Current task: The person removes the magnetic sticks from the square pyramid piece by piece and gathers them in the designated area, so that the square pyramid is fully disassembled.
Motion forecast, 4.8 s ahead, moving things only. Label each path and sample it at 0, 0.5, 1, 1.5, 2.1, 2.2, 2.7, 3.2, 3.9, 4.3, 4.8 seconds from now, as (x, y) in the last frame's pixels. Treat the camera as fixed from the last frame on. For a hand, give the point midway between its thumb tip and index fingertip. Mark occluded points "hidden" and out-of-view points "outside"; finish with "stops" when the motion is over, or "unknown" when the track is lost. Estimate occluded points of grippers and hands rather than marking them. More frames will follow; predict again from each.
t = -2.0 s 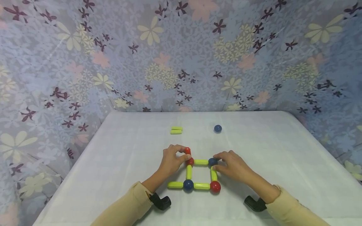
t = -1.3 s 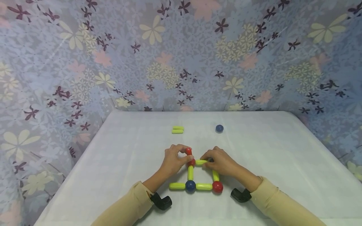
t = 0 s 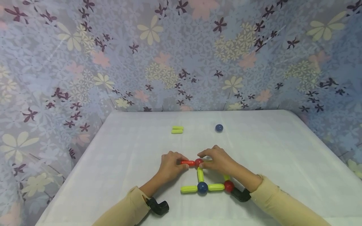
red magnetic stick: (188, 163) (188, 163) (179, 156) (177, 140) (177, 133) stops
yellow magnetic stick: (227, 178) hidden hidden hidden hidden hidden hidden (225, 167) stops
left hand: (193, 163) (193, 163) (184, 157) (182, 139) (181, 133) (181, 133) (181, 133) (181, 133) (196, 176) (197, 188) (198, 188)
right hand: (203, 161) (202, 162) (203, 161) (203, 161) (203, 161) (204, 160) (208, 181) (206, 186) stops

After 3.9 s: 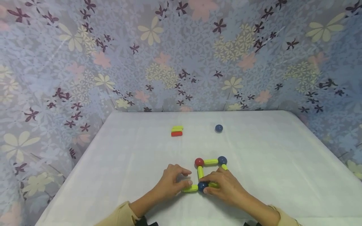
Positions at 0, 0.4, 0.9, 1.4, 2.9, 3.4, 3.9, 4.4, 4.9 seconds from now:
yellow magnetic stick: (191, 188) (190, 188) (190, 188) (181, 177) (177, 135) stops
blue magnetic ball: (203, 186) (203, 187) (203, 187) (203, 187) (203, 186) (203, 187) (200, 186) (194, 183) (193, 183)
yellow magnetic stick: (201, 173) (201, 173) (201, 173) (201, 173) (201, 173) (201, 173) (198, 172) (193, 170) (193, 169)
red magnetic ball: (199, 163) (199, 163) (199, 163) (199, 163) (199, 163) (199, 163) (197, 162) (192, 160) (192, 160)
yellow magnetic stick: (211, 162) (211, 162) (211, 162) (211, 162) (211, 162) (211, 162) (208, 161) (204, 159) (204, 159)
blue magnetic ball: (222, 161) (222, 161) (222, 161) (222, 161) (222, 161) (222, 161) (220, 160) (215, 159) (215, 159)
yellow magnetic stick: (225, 167) (225, 167) (225, 167) (225, 167) (225, 167) (225, 167) (221, 167) (216, 166) (216, 166)
red magnetic ball: hidden hidden hidden hidden hidden (229, 184) (226, 182) (220, 181) (219, 181)
left hand: (196, 176) (197, 187) (197, 188) (188, 176) (182, 135) (182, 135) (185, 138) (198, 180) (203, 184)
right hand: (206, 185) (206, 186) (206, 186) (206, 185) (208, 185) (222, 184) (219, 184) (214, 182) (213, 182)

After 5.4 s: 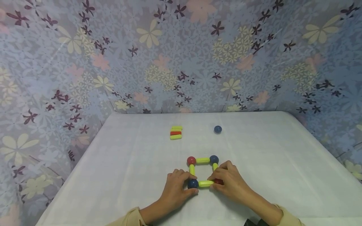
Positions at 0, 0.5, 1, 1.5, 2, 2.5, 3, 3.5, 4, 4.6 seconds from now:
blue magnetic ball: (193, 185) (190, 184) (180, 173) (178, 160) (179, 163) (182, 168) (183, 167) (185, 170) (185, 171) (187, 147)
yellow magnetic stick: (192, 170) (191, 170) (189, 165) (189, 157) (190, 159) (193, 163) (194, 168) (197, 170) stops
red magnetic ball: (191, 161) (192, 161) (195, 157) (198, 154) (199, 155) (201, 159) (206, 166) (208, 169) stops
yellow magnetic stick: (203, 161) (203, 160) (207, 159) (209, 158) (211, 157) hidden hidden hidden hidden hidden
blue magnetic ball: (214, 160) (215, 159) (218, 160) (221, 161) (221, 158) (225, 160) (232, 168) (236, 172) stops
yellow magnetic stick: (215, 167) (217, 167) (221, 168) (226, 169) (231, 168) (236, 168) (243, 175) (247, 179) stops
red magnetic ball: (218, 182) (222, 182) (229, 183) (237, 184) (241, 179) (246, 174) (255, 183) (258, 185) (262, 186) (262, 186)
yellow magnetic stick: (206, 183) (210, 184) (216, 186) (225, 188) (252, 202) stops
left hand: (202, 184) (199, 183) (187, 171) (184, 158) (187, 162) (190, 167) (190, 166) (193, 170) (192, 170) (193, 146)
right hand: (213, 183) (216, 183) (223, 185) (231, 186) (218, 168) (198, 160) (203, 168) (204, 171) stops

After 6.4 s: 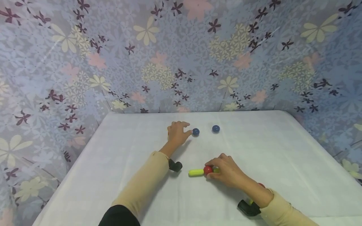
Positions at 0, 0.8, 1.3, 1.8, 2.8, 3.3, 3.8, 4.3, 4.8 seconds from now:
yellow magnetic stick: (196, 173) (195, 171) (195, 171) (169, 149) (157, 130) stops
red magnetic ball: (208, 170) (207, 170) (207, 170) (206, 171) (206, 172) (207, 177) (189, 173) stops
yellow magnetic stick: (216, 169) (216, 169) (216, 169) (216, 170) (217, 171) (218, 174) (201, 171) stops
blue magnetic ball: hidden hidden hidden hidden hidden (229, 171) (211, 169) stops
yellow magnetic stick: (250, 202) (250, 202) (250, 202) (250, 202) (250, 202) (256, 197) (238, 195) (241, 196) (241, 196)
left hand: (195, 128) (201, 171) (200, 170) (174, 148) (162, 129) (162, 129) (158, 125) (195, 167) (198, 172)
right hand: (211, 171) (210, 171) (209, 171) (210, 172) (213, 169) (224, 173) (208, 171) stops

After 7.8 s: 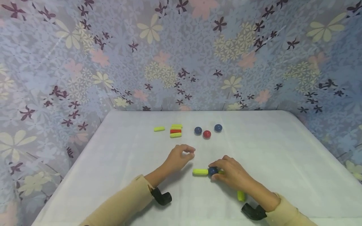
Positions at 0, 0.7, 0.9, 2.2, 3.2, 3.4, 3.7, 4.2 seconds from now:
yellow magnetic stick: (200, 172) (199, 172) (199, 172) (159, 131) stops
blue magnetic ball: (213, 171) (212, 171) (212, 171) (211, 173) (206, 173) (198, 174) (195, 174) (196, 175)
yellow magnetic stick: (221, 171) (220, 172) (220, 172) (220, 173) (219, 174) (212, 175) (208, 175) (208, 174)
red magnetic ball: hidden hidden hidden hidden (231, 174) (223, 173) (219, 173) (219, 173)
yellow magnetic stick: (242, 195) (239, 196) (239, 196) (239, 196) (235, 191) (227, 190) (224, 189) (224, 189)
left hand: (199, 152) (204, 172) (204, 171) (164, 130) (163, 130) (163, 130) (164, 129) (197, 170)
right hand: (215, 172) (213, 172) (214, 172) (214, 173) (226, 175) (219, 175) (216, 175) (215, 174)

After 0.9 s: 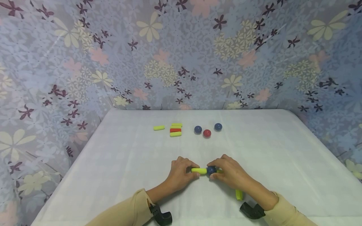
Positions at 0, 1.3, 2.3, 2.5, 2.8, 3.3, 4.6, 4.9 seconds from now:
yellow magnetic stick: (199, 171) (159, 130) stops
blue magnetic ball: (212, 170) (211, 172) (206, 172) (198, 173) (195, 174) (195, 174) (187, 168) (189, 157)
yellow magnetic stick: (219, 171) (220, 172) (219, 173) (211, 174) stops
red magnetic ball: hidden hidden (230, 173) (223, 173) (219, 172) stops
yellow magnetic stick: (239, 195) (239, 195) (235, 190) (227, 189) (224, 188) (224, 189) (227, 188) (227, 189)
left hand: (204, 170) (164, 129) (163, 129) (163, 130) (163, 128) (197, 169) (195, 168) (196, 155)
right hand: (214, 171) (214, 172) (226, 174) (219, 174) (215, 174) stops

